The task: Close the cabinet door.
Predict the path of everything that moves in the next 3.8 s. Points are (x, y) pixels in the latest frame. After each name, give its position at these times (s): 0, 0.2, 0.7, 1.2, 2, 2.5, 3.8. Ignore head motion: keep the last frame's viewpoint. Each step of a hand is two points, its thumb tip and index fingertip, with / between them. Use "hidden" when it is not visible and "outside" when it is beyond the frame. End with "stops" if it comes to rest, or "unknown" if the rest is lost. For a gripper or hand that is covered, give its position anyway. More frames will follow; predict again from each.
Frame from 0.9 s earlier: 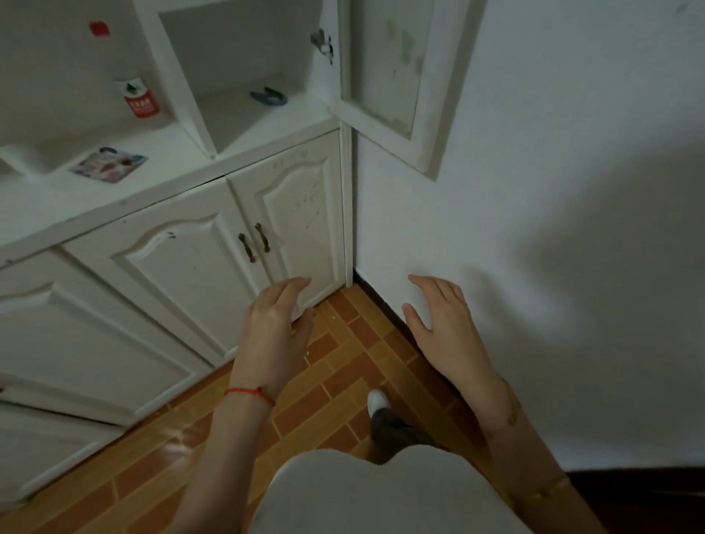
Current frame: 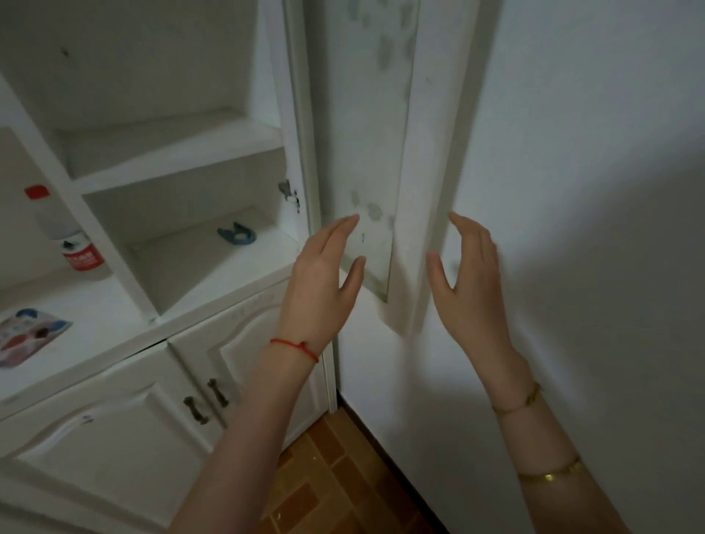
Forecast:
white-framed glass cabinet door with stickers: (383, 143) (383, 143) (380, 107) (338, 127) (173, 88) (158, 82) (155, 99)
left hand: (358, 257)/(353, 218) (382, 219)/(372, 173) (419, 220)/(410, 163) (365, 247)/(333, 187) (143, 249)/(90, 204) (88, 219)/(53, 184) (46, 298)/(11, 261)
right hand: (434, 251)/(453, 216) (438, 213)/(463, 178) (439, 196)/(432, 180) (370, 227)/(360, 193) (144, 240)/(126, 175) (107, 218)/(77, 152) (135, 263)/(131, 216)

